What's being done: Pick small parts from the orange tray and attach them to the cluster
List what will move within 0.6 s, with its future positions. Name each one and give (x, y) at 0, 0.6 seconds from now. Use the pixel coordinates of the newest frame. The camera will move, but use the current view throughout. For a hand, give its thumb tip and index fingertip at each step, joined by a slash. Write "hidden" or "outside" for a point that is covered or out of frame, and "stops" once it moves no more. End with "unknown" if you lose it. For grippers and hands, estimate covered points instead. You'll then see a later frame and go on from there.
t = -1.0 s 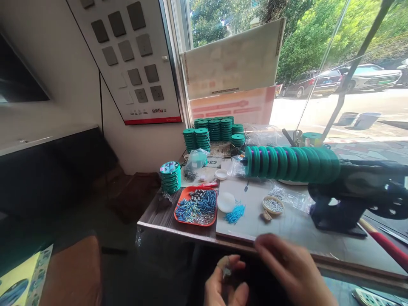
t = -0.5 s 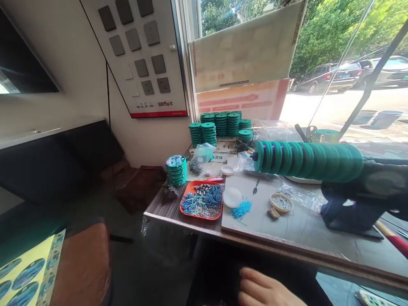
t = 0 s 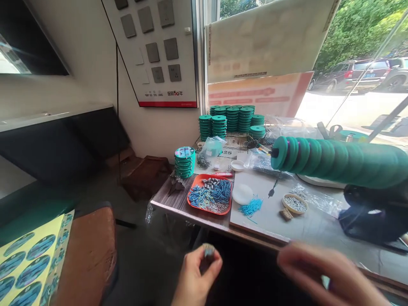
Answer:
left hand: (222, 258)/(220, 267) (224, 255)/(224, 252)
right hand: (283, 265)/(280, 274) (261, 197)/(253, 204)

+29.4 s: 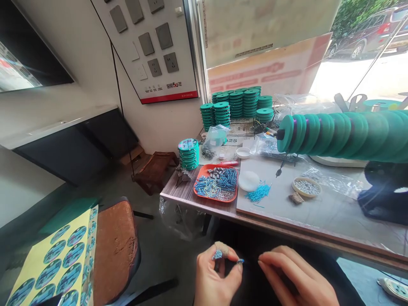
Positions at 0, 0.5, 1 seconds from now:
cluster of small blue and silver parts: (218, 254) (225, 264) (237, 272)
left hand: (239, 266)/(237, 264) (236, 267)/(239, 269) (237, 272)/(248, 276)
right hand: (264, 266)/(262, 265) (262, 268)/(252, 266) (260, 270)/(248, 264)

